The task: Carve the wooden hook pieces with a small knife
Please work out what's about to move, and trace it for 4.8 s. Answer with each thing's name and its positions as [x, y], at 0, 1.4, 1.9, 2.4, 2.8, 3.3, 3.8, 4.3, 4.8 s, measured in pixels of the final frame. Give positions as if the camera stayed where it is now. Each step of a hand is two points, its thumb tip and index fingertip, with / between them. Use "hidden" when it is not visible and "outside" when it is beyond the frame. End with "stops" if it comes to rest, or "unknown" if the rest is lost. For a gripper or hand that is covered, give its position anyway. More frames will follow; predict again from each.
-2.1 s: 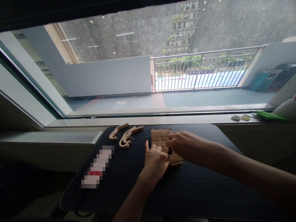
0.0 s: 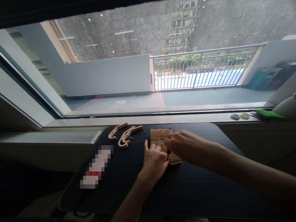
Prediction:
right hand: [177, 148]/[174, 152] [177, 148]/[173, 152] [175, 149]/[171, 153] [179, 150]/[175, 155] [177, 150]/[170, 154] [179, 148]/[174, 152] [178, 152]/[170, 157] [176, 149]/[171, 153] [178, 151]/[172, 157]

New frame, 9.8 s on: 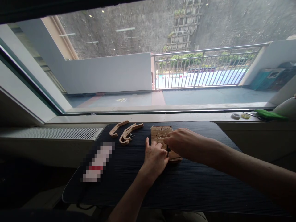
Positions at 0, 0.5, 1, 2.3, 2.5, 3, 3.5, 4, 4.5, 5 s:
right hand: [174, 145]/[171, 150] [179, 148]/[173, 154] [176, 147]/[170, 152] [179, 146]/[176, 150] [179, 146]/[177, 150] [179, 148]/[175, 154] [178, 146]/[174, 150] [178, 149]/[175, 155] [178, 144]/[176, 150] [178, 147]/[176, 151]

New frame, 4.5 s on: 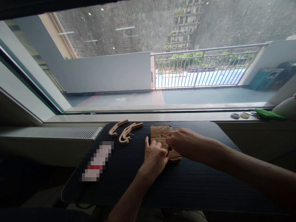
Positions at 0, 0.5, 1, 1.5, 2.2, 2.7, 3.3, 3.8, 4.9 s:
right hand: [178, 144]/[176, 149] [178, 146]/[176, 150] [175, 145]/[171, 150] [175, 145]/[177, 150] [177, 145]/[175, 151] [176, 145]/[172, 147] [174, 146]/[169, 151] [176, 144]/[174, 148] [176, 143]/[175, 148]

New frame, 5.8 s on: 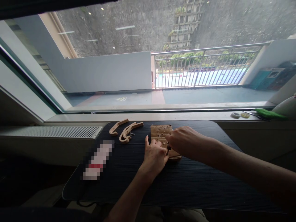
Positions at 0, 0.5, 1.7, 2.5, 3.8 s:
right hand: [176, 142]/[175, 146] [172, 147]/[169, 150] [172, 147]/[169, 150] [174, 147]/[170, 152] [174, 146]/[171, 149]

